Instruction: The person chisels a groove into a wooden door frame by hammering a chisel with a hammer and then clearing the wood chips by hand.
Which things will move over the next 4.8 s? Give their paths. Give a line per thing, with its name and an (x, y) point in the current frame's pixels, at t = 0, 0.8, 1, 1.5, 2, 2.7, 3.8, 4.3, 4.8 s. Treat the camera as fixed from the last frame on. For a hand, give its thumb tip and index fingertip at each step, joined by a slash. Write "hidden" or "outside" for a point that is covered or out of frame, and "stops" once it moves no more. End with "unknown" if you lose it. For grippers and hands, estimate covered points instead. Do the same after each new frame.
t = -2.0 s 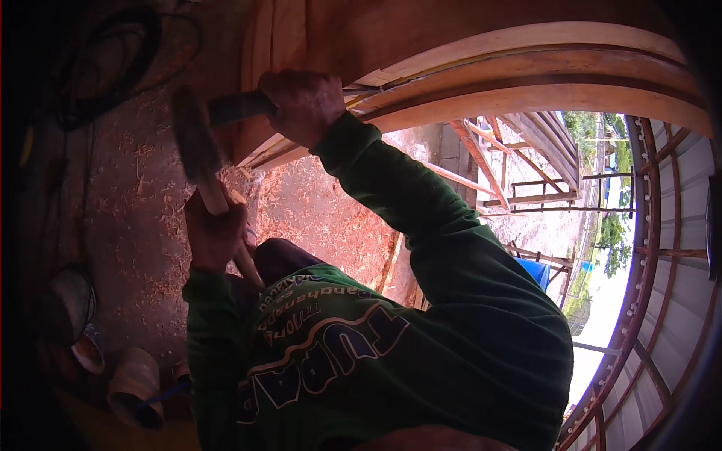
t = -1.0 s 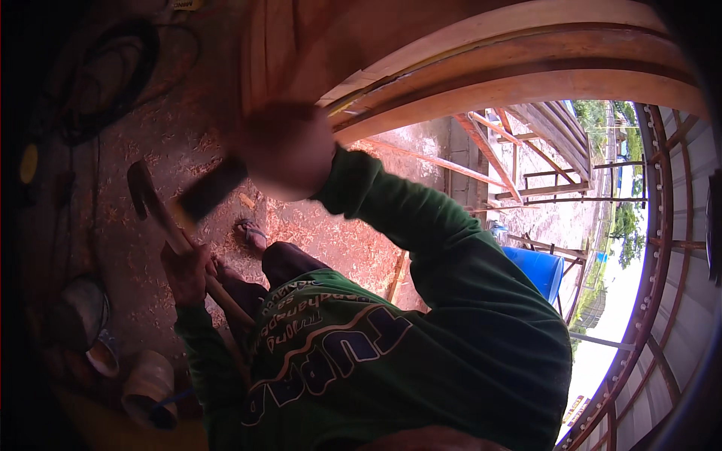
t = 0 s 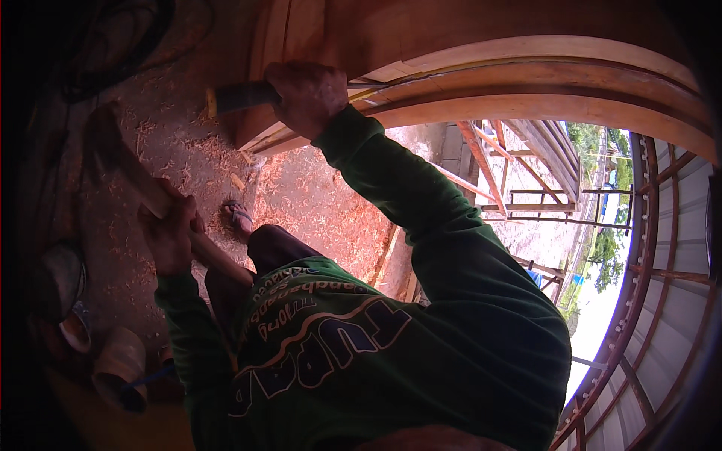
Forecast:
claw hammer with wooden handle: (155, 196) (208, 168) (184, 185) (179, 221) (193, 219) (168, 200) (201, 166) (178, 170) (186, 208)
chisel with black and yellow handle: (263, 94) (267, 87) (272, 109) (266, 152) (265, 122) (262, 91) (264, 77) (271, 79) (249, 127)
left hand: (198, 197)/(184, 195) (229, 185)/(219, 179) (210, 203)/(200, 198) (206, 234)/(196, 231) (218, 242)/(209, 229) (201, 214)/(189, 211) (215, 177)/(204, 168) (218, 183)/(207, 177) (210, 231)/(200, 223)
right hand: (272, 92)/(276, 87) (276, 86)/(278, 84) (284, 107)/(284, 102) (263, 158)/(266, 137) (273, 119)/(271, 110) (267, 88)/(273, 82) (269, 80)/(279, 73) (272, 81)/(284, 74) (269, 114)/(270, 108)

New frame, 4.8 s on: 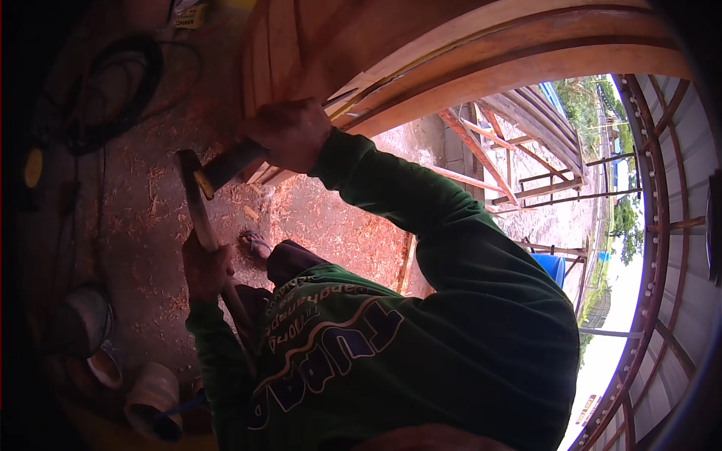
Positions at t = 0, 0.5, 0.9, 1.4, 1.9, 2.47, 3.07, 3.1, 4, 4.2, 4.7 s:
claw hammer with wooden handle: (204, 229) (195, 220) (199, 179) (222, 177) (183, 225) (191, 220) (177, 182) (212, 177) (186, 207) (183, 201) (159, 197)
chisel with black and yellow handle: (250, 151) (265, 113) (267, 99) (266, 98) (248, 161) (272, 104) (274, 87) (268, 87) (269, 117) (268, 110) (270, 101)
left hand: (228, 247)/(218, 241) (222, 233)/(211, 232) (223, 190)/(213, 187) (244, 200)/(233, 194) (216, 238)/(204, 237) (221, 233)/(211, 233) (206, 180)/(191, 178) (217, 182)/(204, 178) (223, 218)/(209, 218) (223, 214)/(210, 212) (201, 206)/(187, 198)
right hand: (265, 138)/(265, 133) (274, 111)/(274, 106) (270, 99)/(276, 95) (270, 102)/(276, 98) (261, 149)/(253, 140) (283, 102)/(284, 94) (281, 88)/(284, 79) (280, 87)/(284, 79) (276, 119)/(277, 108) (276, 109)/(278, 101) (278, 101)/(282, 94)

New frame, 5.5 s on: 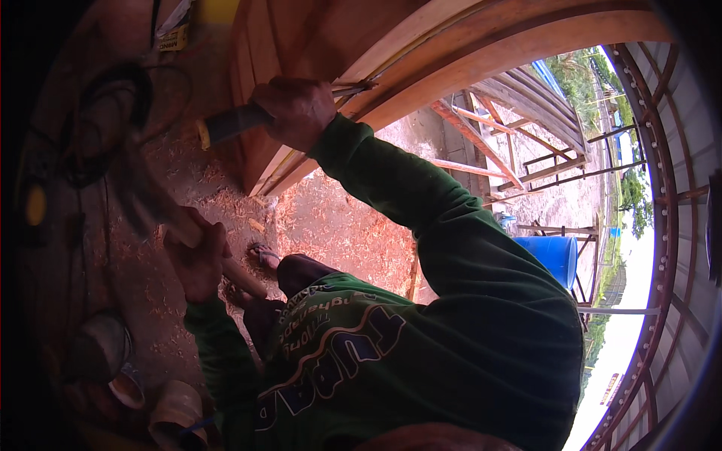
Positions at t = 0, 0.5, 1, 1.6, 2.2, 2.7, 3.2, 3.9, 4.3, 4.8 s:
claw hammer with wooden handle: (178, 221) (222, 213) (188, 240) (180, 231) (172, 208) (198, 217) (176, 248) (147, 239) (154, 231) (147, 232)
chisel with black and yellow handle: (255, 115) (277, 128) (262, 128) (253, 127) (260, 107) (275, 114) (249, 134) (253, 112) (254, 98) (253, 103)
left hand: (229, 220)/(213, 222) (243, 225)/(232, 221) (227, 245)/(214, 244) (229, 228)/(214, 225) (211, 208)/(196, 206) (226, 229)/(216, 221) (212, 254)/(198, 254) (196, 240)/(178, 235) (202, 241)/(184, 226) (195, 242)/(178, 227)
right hand: (263, 111)/(262, 106) (282, 121)/(277, 116) (272, 126)/(267, 117) (269, 122)/(263, 115) (273, 109)/(269, 100) (277, 117)/(278, 108) (257, 133)/(255, 124) (263, 113)/(257, 101) (261, 101)/(258, 88) (261, 104)/(258, 92)

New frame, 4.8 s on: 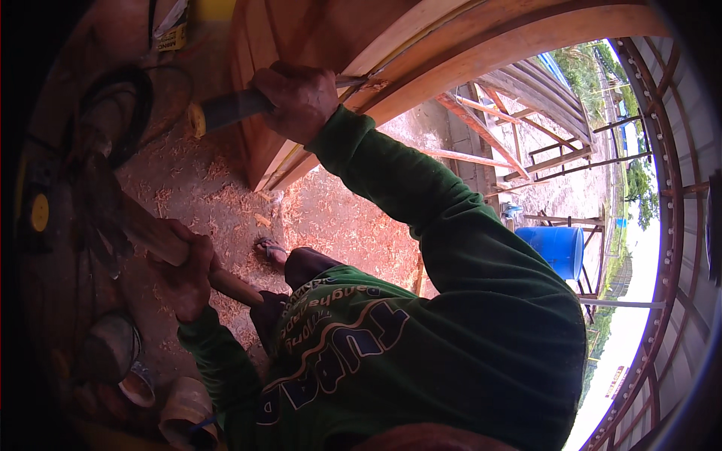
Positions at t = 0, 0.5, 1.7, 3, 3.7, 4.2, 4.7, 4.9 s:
claw hammer with wooden handle: (153, 235) (169, 224) (184, 230) (184, 214) (223, 194) (195, 240) (199, 230) (177, 214)
chisel with black and yellow handle: (256, 101) (251, 100) (244, 140) (258, 114) (258, 112) (249, 157) (250, 127) (253, 124)
left hand: (202, 242)/(184, 228) (212, 222)/(193, 212) (217, 234)/(203, 232) (229, 209)/(218, 201) (237, 209)/(229, 202) (224, 250)/(212, 250) (226, 239)/(215, 239) (215, 217)/(203, 219)
right hand: (264, 102)/(261, 91) (261, 100)/(259, 90) (252, 139)/(248, 133) (265, 113)/(264, 108) (262, 114)/(267, 109) (257, 152)/(255, 148) (258, 124)/(258, 120) (261, 121)/(260, 117)

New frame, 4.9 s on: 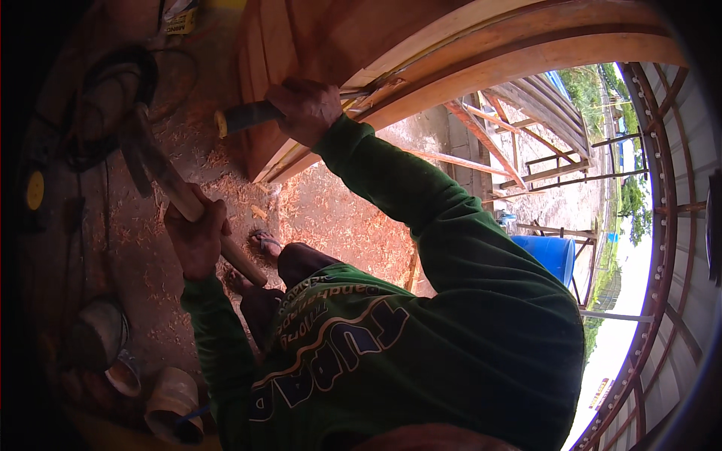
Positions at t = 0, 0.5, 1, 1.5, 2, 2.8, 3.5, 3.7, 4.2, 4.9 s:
claw hammer with wooden handle: (182, 197) (191, 215) (199, 207) (233, 201) (199, 220) (212, 212) (232, 199) (237, 188) (242, 182) (208, 238)
chisel with black and yellow handle: (269, 110) (255, 139) (269, 120) (274, 123) (269, 131) (276, 124) (283, 130) (284, 122) (280, 113) (274, 170)
left hand: (221, 203)/(209, 204) (224, 220)/(209, 215) (230, 208)/(219, 201) (254, 205)/(240, 201) (231, 221)/(219, 220) (257, 214)/(247, 203) (250, 205)/(242, 201) (253, 199)/(243, 194) (250, 195)/(242, 187) (233, 248)/(224, 247)
right hand: (276, 108)/(277, 104) (267, 132)/(266, 127) (275, 116)/(275, 115) (280, 117)/(277, 117) (278, 122)/(270, 119) (282, 120)/(274, 113) (286, 123)/(281, 115) (287, 120)/(281, 113) (287, 112)/(283, 109) (275, 161)/(274, 157)

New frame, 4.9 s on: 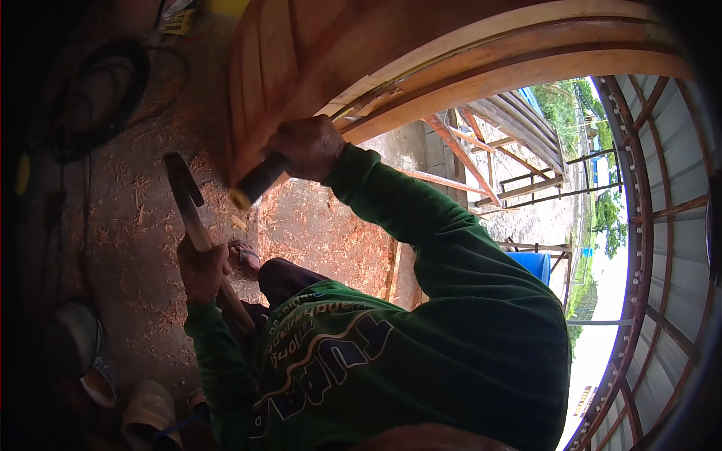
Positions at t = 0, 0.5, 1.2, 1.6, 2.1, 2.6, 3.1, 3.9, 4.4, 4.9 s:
claw hammer with wooden handle: (197, 233) (197, 209) (226, 184) (212, 192) (212, 196) (204, 195) (192, 167) (228, 184) (204, 204) (223, 193)
chisel with black and yellow handle: (274, 166) (281, 117) (293, 112) (299, 118) (284, 123) (290, 108) (291, 89) (307, 104) stops
left hand: (223, 246)/(214, 244) (238, 218)/(227, 215) (248, 195)/(239, 193) (254, 200)/(245, 190) (254, 212)/(242, 207) (246, 200)/(234, 195) (238, 177)/(225, 169) (246, 198)/(240, 188) (240, 211)/(226, 211) (257, 196)/(244, 189)
right hand: (276, 158)/(275, 153) (290, 114)/(288, 111) (296, 109)/(296, 104) (304, 113)/(304, 112) (291, 117)/(292, 108) (295, 106)/(298, 99) (300, 91)/(301, 84) (312, 108)/(314, 100) stops

